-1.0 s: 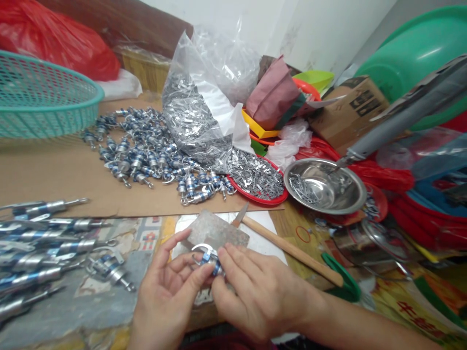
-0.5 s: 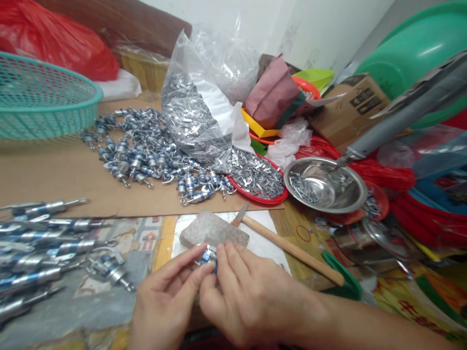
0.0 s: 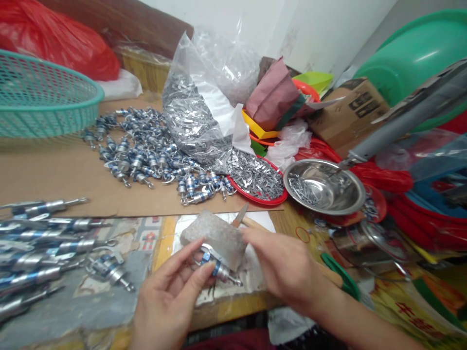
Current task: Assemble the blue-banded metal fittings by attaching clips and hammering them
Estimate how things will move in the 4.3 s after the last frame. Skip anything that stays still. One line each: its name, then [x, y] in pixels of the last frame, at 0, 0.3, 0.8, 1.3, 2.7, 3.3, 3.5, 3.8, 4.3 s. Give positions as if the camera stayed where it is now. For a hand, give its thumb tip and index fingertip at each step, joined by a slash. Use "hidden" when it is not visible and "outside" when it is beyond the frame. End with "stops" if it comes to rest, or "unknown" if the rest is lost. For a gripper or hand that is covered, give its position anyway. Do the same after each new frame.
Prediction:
wooden-handled hammer: [264, 230] [284, 244] [289, 271] [290, 272] [292, 250] stops
blue-banded metal fitting: [216, 267] [216, 266] [217, 267] [217, 267] [218, 253] [223, 263] [222, 269] [219, 283] [215, 281]
small flat metal clip: hidden hidden hidden hidden hidden [231, 261] [218, 256] stops
left hand: [214, 262]/[203, 241] [214, 260]/[192, 234] [217, 257]/[190, 231] [214, 258]/[192, 233] [217, 260]/[227, 245] [218, 264]/[216, 276] [215, 273]/[216, 280] [218, 261]/[221, 265] [218, 257]/[220, 266]
right hand: [255, 249]/[243, 241] [270, 239]/[268, 233] [287, 278]/[262, 256] [281, 271]/[260, 250] [225, 259]/[216, 261] [247, 278]/[229, 271] [247, 284]/[227, 280] [227, 289]/[224, 284] [227, 289]/[221, 290]

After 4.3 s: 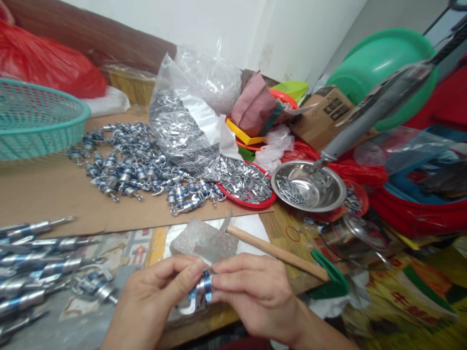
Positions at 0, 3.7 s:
blue-banded metal fitting: [203, 287] [206, 277]
left hand: [205, 263]/[209, 272] [204, 270]/[181, 238]
right hand: [214, 293]/[208, 295] [208, 257]/[207, 261]

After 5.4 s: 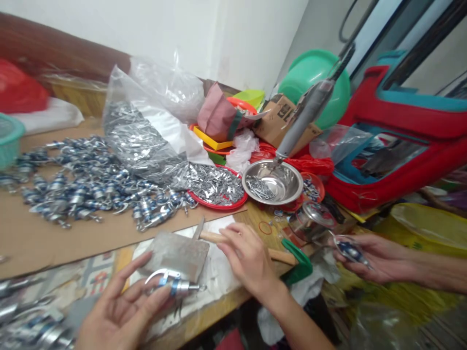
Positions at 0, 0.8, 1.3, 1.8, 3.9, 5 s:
wooden-handled hammer: [244, 247] [236, 265] [235, 250] [234, 245] stops
blue-banded metal fitting: [174, 285] [175, 288] [176, 281] [177, 274] [170, 283] [161, 280]
right hand: [225, 247]/[218, 236] [220, 272]/[188, 255] [209, 238]/[204, 236] [213, 190]/[213, 184] [214, 190]/[214, 186] [167, 291]/[177, 296]

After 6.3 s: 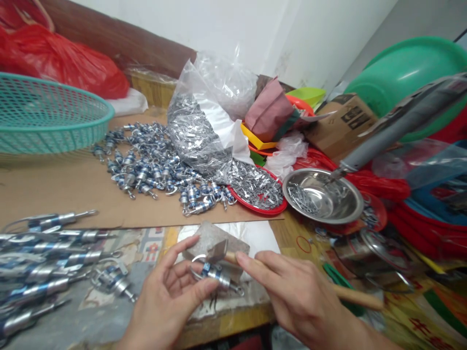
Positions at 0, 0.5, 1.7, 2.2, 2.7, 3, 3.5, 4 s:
wooden-handled hammer: [292, 277] [282, 258] hidden [294, 259] stops
blue-banded metal fitting: hidden hidden [222, 257] [221, 257] [222, 261] [220, 261] [221, 261] [221, 268]
left hand: [223, 275]/[201, 241] [111, 202]/[105, 191] [214, 261]/[212, 237] [212, 259]/[206, 236] [209, 264]/[217, 263] [211, 262]/[218, 264] [212, 261]/[216, 264] [217, 262]/[221, 258]
right hand: [268, 274]/[239, 252] [256, 232]/[252, 231] [260, 248]/[252, 239] unknown

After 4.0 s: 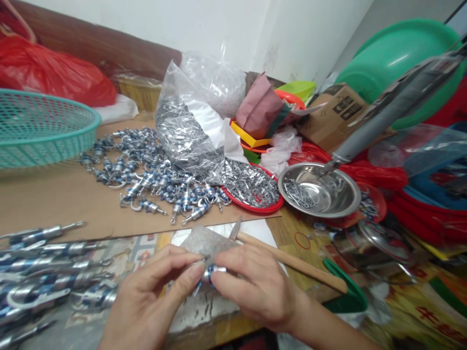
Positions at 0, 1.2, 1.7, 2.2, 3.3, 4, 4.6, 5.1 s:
wooden-handled hammer: [286, 259] [286, 259] [286, 259] [286, 259] [282, 257] [294, 267] [294, 267] [283, 262]
blue-banded metal fitting: [209, 273] hidden hidden [209, 283] [209, 283] [209, 284] [200, 275] [209, 283]
small flat metal clip: hidden hidden hidden [208, 268] [214, 262] [216, 249] hidden hidden
right hand: [222, 282]/[211, 280] [246, 209]/[241, 210] [245, 187]/[245, 184] [231, 263]/[212, 270] [266, 245]/[261, 233] [225, 250]/[216, 254] [217, 300]/[214, 295] [264, 253]/[259, 244]

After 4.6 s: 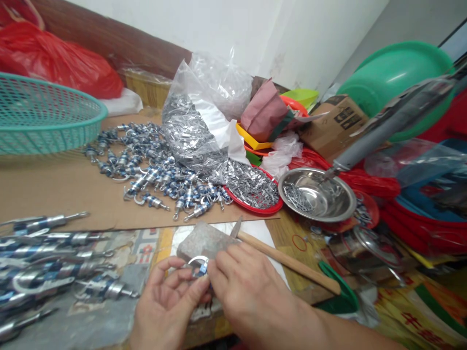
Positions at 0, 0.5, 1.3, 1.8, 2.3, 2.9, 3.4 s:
wooden-handled hammer: [283, 259] [282, 262] [282, 270] [274, 259] stops
blue-banded metal fitting: [204, 269] [212, 278] [213, 279] [216, 275] [220, 266] [218, 271] [222, 271]
small flat metal clip: hidden hidden hidden hidden [232, 223] [215, 266] hidden
left hand: [212, 274]/[183, 263] [212, 273]/[185, 263] [211, 274]/[195, 255] [207, 277]/[210, 277] [211, 273]/[218, 256] [212, 275]/[221, 269] [213, 278]/[221, 277]
right hand: [220, 294]/[217, 289] [263, 253]/[259, 244] [264, 264]/[246, 240] [251, 198]/[250, 195] [238, 220]/[234, 221] [225, 262]/[217, 268] [226, 280]/[226, 267]

